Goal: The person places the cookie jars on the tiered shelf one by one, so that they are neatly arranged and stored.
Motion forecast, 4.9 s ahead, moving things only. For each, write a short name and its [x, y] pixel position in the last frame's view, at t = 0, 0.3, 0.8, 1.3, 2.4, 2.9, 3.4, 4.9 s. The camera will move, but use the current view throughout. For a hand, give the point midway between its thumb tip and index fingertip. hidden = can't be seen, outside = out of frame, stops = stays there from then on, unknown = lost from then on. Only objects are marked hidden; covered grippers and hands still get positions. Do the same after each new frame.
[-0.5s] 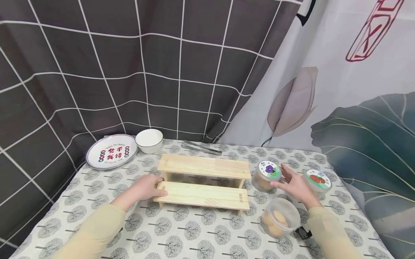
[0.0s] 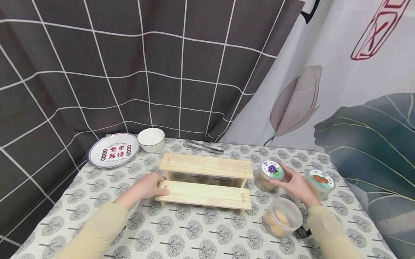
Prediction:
cookie jar with purple grape lid: [269, 176] [270, 176] [276, 175] [279, 171] [263, 162] [247, 159] [229, 156] [189, 153]
right hand: [280, 172] [281, 172] [288, 170] [292, 166] [275, 157] [258, 153] [239, 150] [195, 147]

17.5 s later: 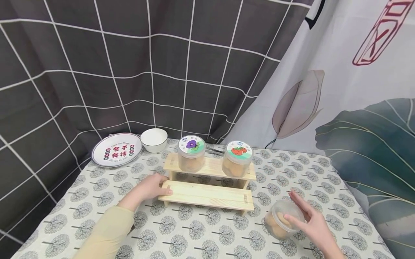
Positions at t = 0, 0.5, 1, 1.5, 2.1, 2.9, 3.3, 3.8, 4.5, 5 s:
plain clear cookie jar: [283, 220] [284, 220] [284, 221] [283, 218] [277, 209] [257, 205] [243, 202] [225, 198] [204, 192] [193, 188]
right hand: [292, 203] [294, 211] [293, 212] [292, 210] [290, 201] [267, 199] [253, 196] [234, 191] [210, 187] [200, 183]

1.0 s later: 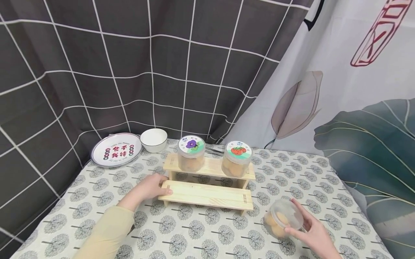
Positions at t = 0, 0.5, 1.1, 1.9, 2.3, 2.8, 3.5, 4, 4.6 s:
plain clear cookie jar: [283, 219] [282, 216] [276, 207] [257, 202] [244, 200] [225, 196] [204, 191] [194, 187] [189, 187]
right hand: [292, 212] [291, 209] [289, 201] [267, 198] [252, 196] [234, 191] [210, 187] [200, 183] [195, 182]

